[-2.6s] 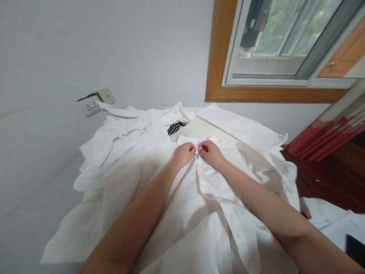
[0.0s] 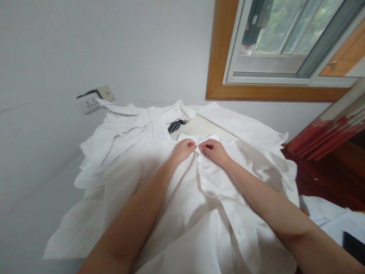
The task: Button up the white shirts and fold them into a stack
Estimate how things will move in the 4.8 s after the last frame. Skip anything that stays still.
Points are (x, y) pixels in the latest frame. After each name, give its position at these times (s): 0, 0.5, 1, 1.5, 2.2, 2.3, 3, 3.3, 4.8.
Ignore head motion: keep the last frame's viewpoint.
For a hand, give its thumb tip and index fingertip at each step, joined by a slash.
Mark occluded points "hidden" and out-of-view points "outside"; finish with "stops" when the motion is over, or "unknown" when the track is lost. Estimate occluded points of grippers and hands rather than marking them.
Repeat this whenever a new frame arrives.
white button-up shirt: (204, 205) (204, 206) (204, 205) (204, 205) (203, 205) (203, 205) (201, 191) (203, 193) (202, 202)
left hand: (195, 147)/(195, 146) (195, 147)/(195, 147) (196, 147)/(195, 146) (195, 147)/(196, 146) (183, 139)/(178, 135) (183, 139)/(178, 137) (183, 122)/(181, 120) (182, 122)/(182, 119) (190, 150)/(197, 144)
right hand: (202, 147)/(199, 147) (203, 148)/(199, 147) (203, 146)/(199, 147) (202, 148)/(199, 145) (217, 137)/(218, 135) (214, 139)/(219, 139) (216, 123)/(215, 121) (210, 121)/(211, 120) (202, 162)/(197, 153)

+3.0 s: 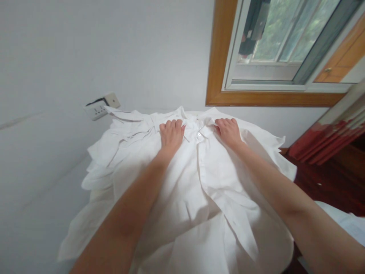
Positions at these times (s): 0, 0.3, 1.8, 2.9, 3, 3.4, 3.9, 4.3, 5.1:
white button-up shirt: (202, 194) (204, 196) (203, 205) (202, 213) (202, 211) (203, 209) stops
left hand: (185, 128)/(182, 125) (184, 127)/(184, 125) (191, 154)/(198, 148) (193, 159)/(197, 158) (193, 161)/(197, 159) (196, 162)/(198, 161) (201, 165)/(201, 164) (201, 164)/(199, 165) (198, 162)/(197, 166)
right hand: (216, 127)/(215, 126) (210, 126)/(211, 125) (203, 165)/(198, 157) (195, 170)/(201, 164) (197, 169)/(201, 163) (208, 167)/(203, 165) (208, 165)/(204, 166) (208, 164)/(203, 161) (205, 166)/(201, 165)

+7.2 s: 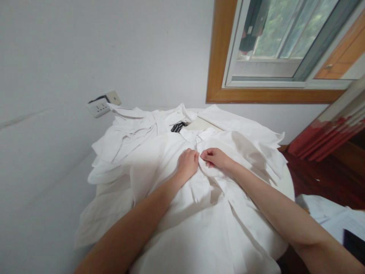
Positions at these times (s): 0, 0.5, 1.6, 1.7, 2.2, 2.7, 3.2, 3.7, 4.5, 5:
left hand: (197, 154)/(197, 158) (197, 154)/(197, 160) (196, 155)/(197, 159) (196, 155)/(197, 159) (197, 155)/(197, 159) (197, 156)/(196, 156) (194, 154)/(193, 146) (195, 150)/(193, 141) (197, 151)/(198, 144) (193, 147)/(195, 140)
right hand: (201, 158)/(202, 160) (201, 159)/(201, 160) (202, 159)/(202, 159) (201, 157)/(203, 161) (201, 153)/(202, 159) (202, 152)/(202, 160) (208, 155)/(210, 145) (207, 151)/(209, 141) (206, 150)/(205, 140) (202, 151)/(197, 145)

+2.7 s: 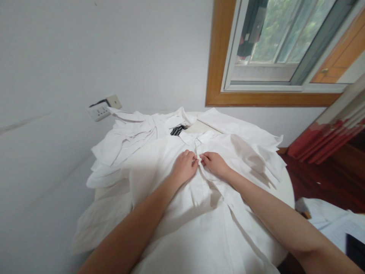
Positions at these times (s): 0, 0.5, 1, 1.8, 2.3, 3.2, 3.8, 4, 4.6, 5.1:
left hand: (196, 159)/(195, 160) (193, 157)/(193, 149) (195, 153)/(193, 145) (196, 154)/(197, 147) (193, 150)/(195, 143) (203, 172)/(196, 156) (200, 174)/(201, 169) (200, 173)/(200, 172) (204, 179)/(205, 175) (206, 178)/(205, 178)
right hand: (202, 155)/(202, 163) (207, 158)/(209, 148) (206, 154)/(208, 144) (206, 153)/(204, 143) (201, 154)/(197, 148) (209, 163)/(206, 158) (211, 177)/(202, 171) (213, 176)/(205, 172) (212, 179)/(210, 179) (213, 176)/(210, 178)

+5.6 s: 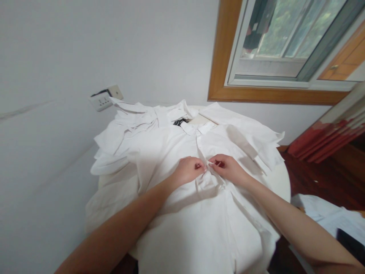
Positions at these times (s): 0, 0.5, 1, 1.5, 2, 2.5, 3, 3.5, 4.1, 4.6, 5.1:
left hand: (204, 169)/(203, 172) (205, 167)/(204, 169) (204, 167)/(204, 170) (201, 167)/(202, 170) (200, 167)/(200, 171) (202, 168)/(201, 170) (200, 165)/(198, 171) (200, 166)/(199, 171) (201, 167)/(199, 171) (195, 159)/(195, 151) (193, 167)/(195, 156)
right hand: (211, 166)/(207, 167) (210, 168)/(205, 169) (209, 166)/(206, 170) (206, 168)/(205, 167) (207, 167)/(201, 169) (208, 166)/(203, 168) (206, 167)/(202, 168) (205, 165)/(204, 167) (205, 164)/(209, 171) (215, 158)/(216, 150) (220, 163)/(219, 151)

